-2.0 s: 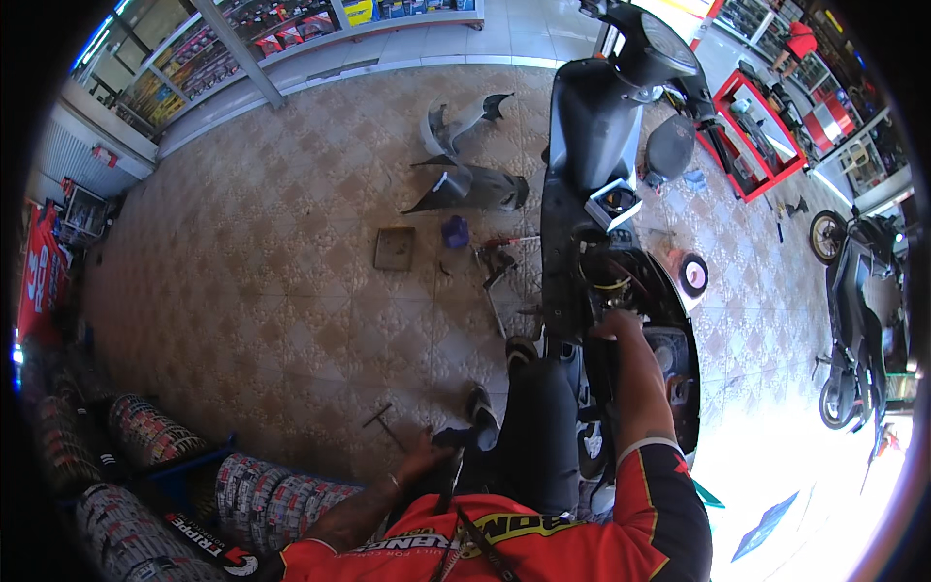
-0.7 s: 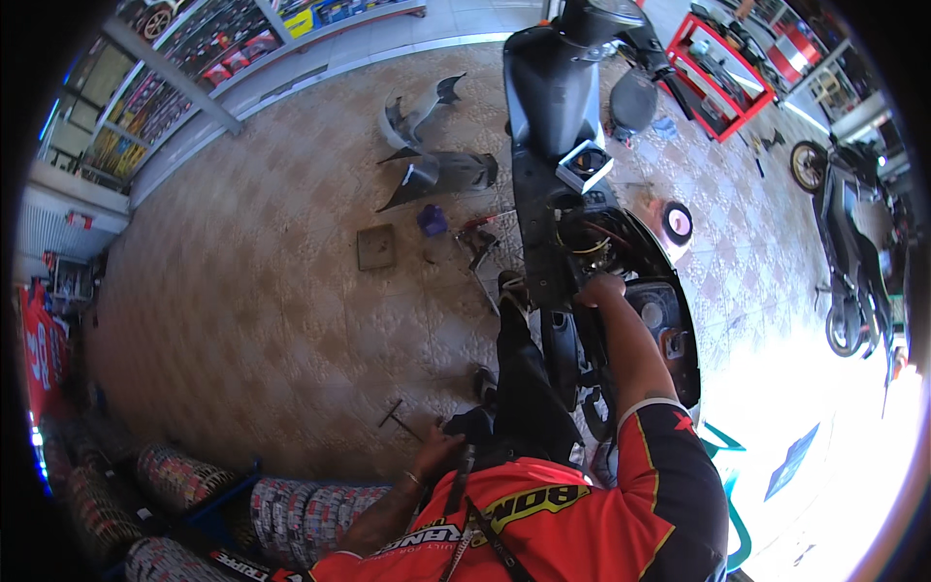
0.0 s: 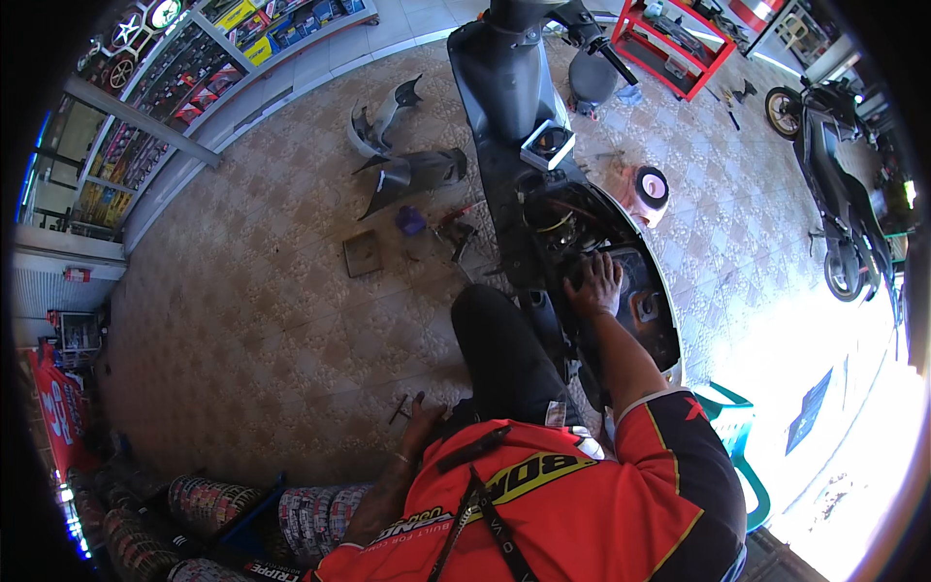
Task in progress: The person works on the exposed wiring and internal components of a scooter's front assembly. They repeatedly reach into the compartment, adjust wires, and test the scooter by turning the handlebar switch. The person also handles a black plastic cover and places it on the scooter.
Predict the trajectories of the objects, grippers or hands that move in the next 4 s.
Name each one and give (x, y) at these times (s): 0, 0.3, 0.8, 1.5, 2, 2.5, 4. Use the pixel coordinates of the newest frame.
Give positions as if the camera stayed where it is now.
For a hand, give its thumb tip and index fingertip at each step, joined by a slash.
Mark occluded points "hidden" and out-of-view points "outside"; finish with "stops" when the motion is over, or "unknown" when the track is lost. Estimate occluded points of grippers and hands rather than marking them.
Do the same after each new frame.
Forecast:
left hand: (443, 411)/(424, 396) (447, 403)/(427, 394) (450, 393)/(431, 387) (422, 398)/(405, 392) (404, 408)/(416, 396) (400, 366)/(404, 358) (380, 325)/(368, 331)
right hand: (569, 282)/(588, 257) (568, 281)/(586, 255) (569, 281)/(585, 255) (569, 280)/(585, 255) (569, 282)/(586, 255) (596, 156)/(614, 138) (605, 45)/(617, 47)

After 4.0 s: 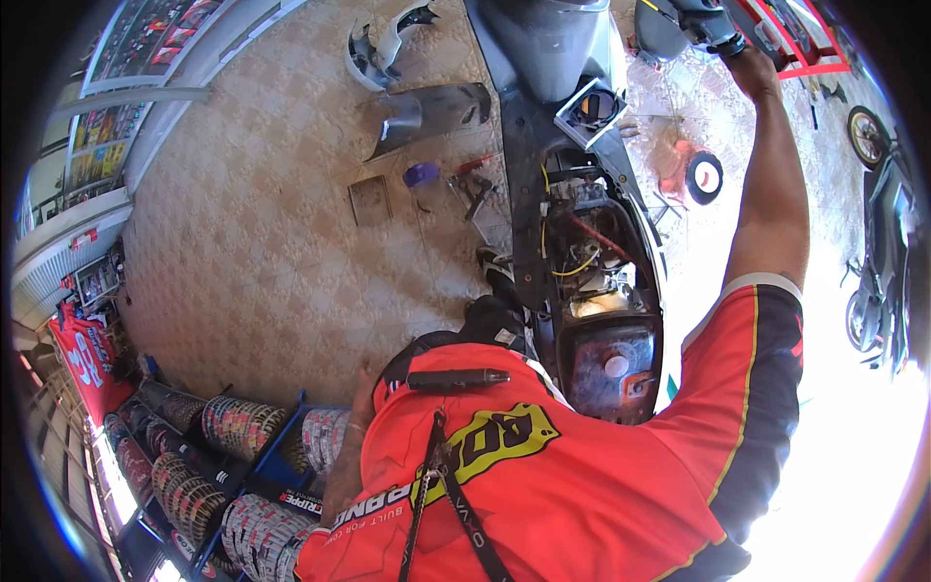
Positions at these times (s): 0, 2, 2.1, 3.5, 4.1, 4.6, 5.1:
left hand: (381, 368)/(371, 357) (383, 379)/(368, 365) (384, 379)/(368, 364) (399, 375)/(384, 361) (402, 379)/(390, 361) (411, 394)/(404, 375) (419, 410)/(408, 387)
right hand: (712, 46)/(726, 47) (722, 33)/(738, 26) (722, 35)/(738, 28) (710, 103)/(746, 86) (577, 328)/(601, 299) (564, 354)/(591, 323) (555, 352)/(593, 315)

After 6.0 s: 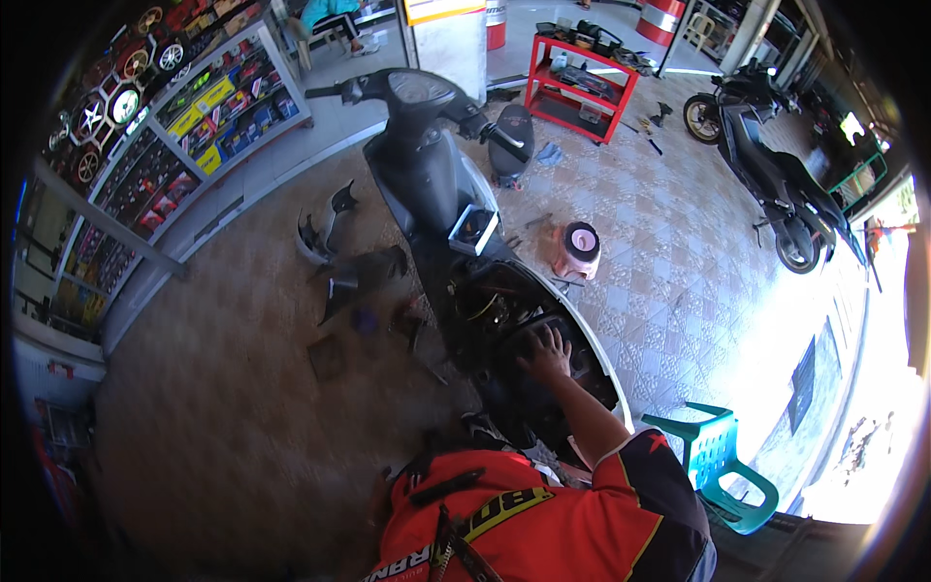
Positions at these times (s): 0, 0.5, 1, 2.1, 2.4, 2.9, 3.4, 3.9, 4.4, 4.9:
right hand: (520, 360)/(530, 332) (518, 359)/(530, 332) (512, 374)/(533, 338) (514, 384)/(538, 330) (512, 384)/(537, 329) (534, 344)/(551, 329) (532, 351)/(542, 340) (539, 340)/(554, 332) (543, 343)/(556, 337) (546, 354)/(559, 346)

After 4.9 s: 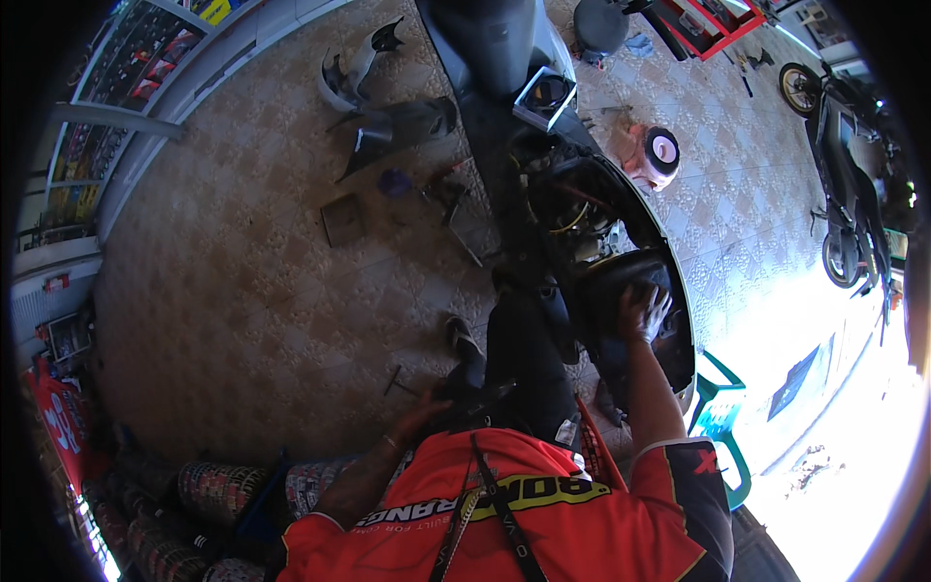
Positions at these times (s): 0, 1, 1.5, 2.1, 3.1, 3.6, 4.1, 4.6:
left hand: (449, 405)/(444, 382) (448, 412)/(445, 386) (449, 406)/(436, 384) (445, 406)/(430, 384) (449, 398)/(429, 376) (431, 400)/(416, 380) (422, 380)/(406, 361) (432, 358)/(415, 341)
right hand: (629, 289)/(645, 284) (636, 275)/(656, 266) (629, 289)/(646, 276) (639, 272)/(658, 259) (639, 275)/(654, 264) (640, 271)/(658, 257) (637, 272)/(651, 262) (634, 271)/(647, 258)

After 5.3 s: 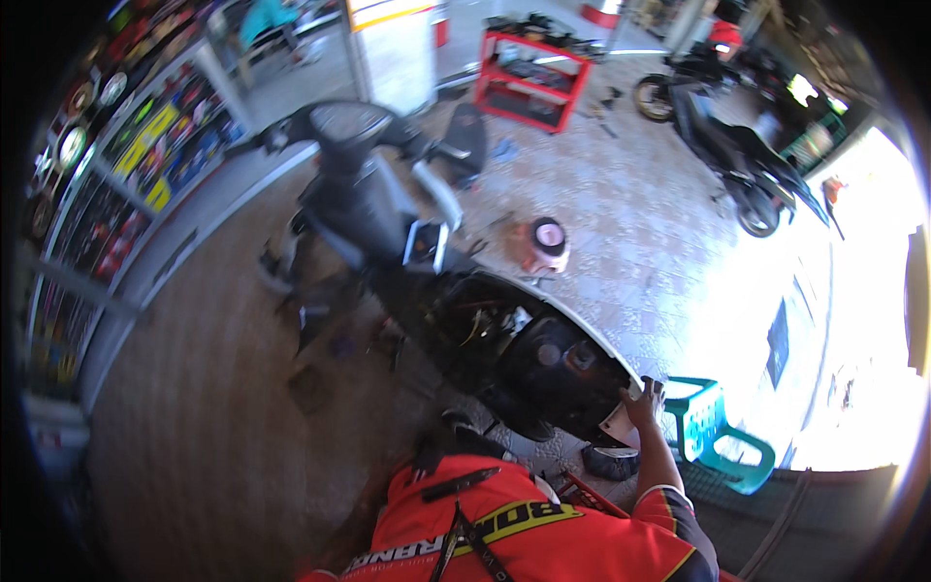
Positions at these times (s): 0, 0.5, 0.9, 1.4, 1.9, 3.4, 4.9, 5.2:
black scooter with body panels removed: (433, 288) (452, 297) (466, 307) (478, 301) (460, 306) (461, 286) (457, 284) (454, 284)
left hand: (409, 468)/(393, 448) (413, 489)/(398, 467) (435, 509)/(413, 487) (455, 513)/(429, 493) (447, 502)/(427, 485) (444, 504)/(429, 490) (432, 503)/(428, 494) (421, 501)/(420, 492)
right hand: (625, 394)/(647, 380) (622, 401)/(641, 381) (633, 406)/(644, 391) (625, 426)/(636, 413) (616, 431)/(627, 420) (499, 152)/(515, 158) (504, 150)/(517, 150) (502, 157)/(511, 163)

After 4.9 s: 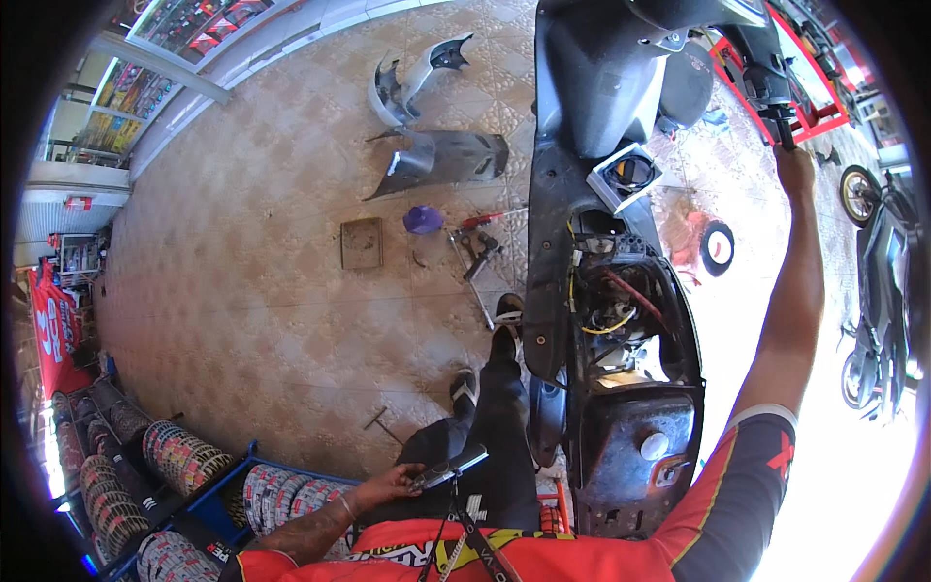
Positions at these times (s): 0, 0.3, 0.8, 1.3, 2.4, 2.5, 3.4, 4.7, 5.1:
left hand: (419, 492)/(420, 470) (408, 488)/(414, 467) (424, 502)/(433, 484) (425, 491)/(433, 474) (437, 495)/(443, 485) (436, 497)/(442, 487) (442, 511)/(451, 499) (450, 504)/(458, 494) (446, 515)/(452, 503)
right hand: (775, 143)/(783, 154) (774, 151)/(776, 165) (769, 150)/(773, 167) (770, 136)/(779, 150) (774, 151)/(779, 162) (771, 152)/(776, 162) (752, 144)/(757, 157) (755, 140)/(762, 150) (753, 134)/(760, 140)

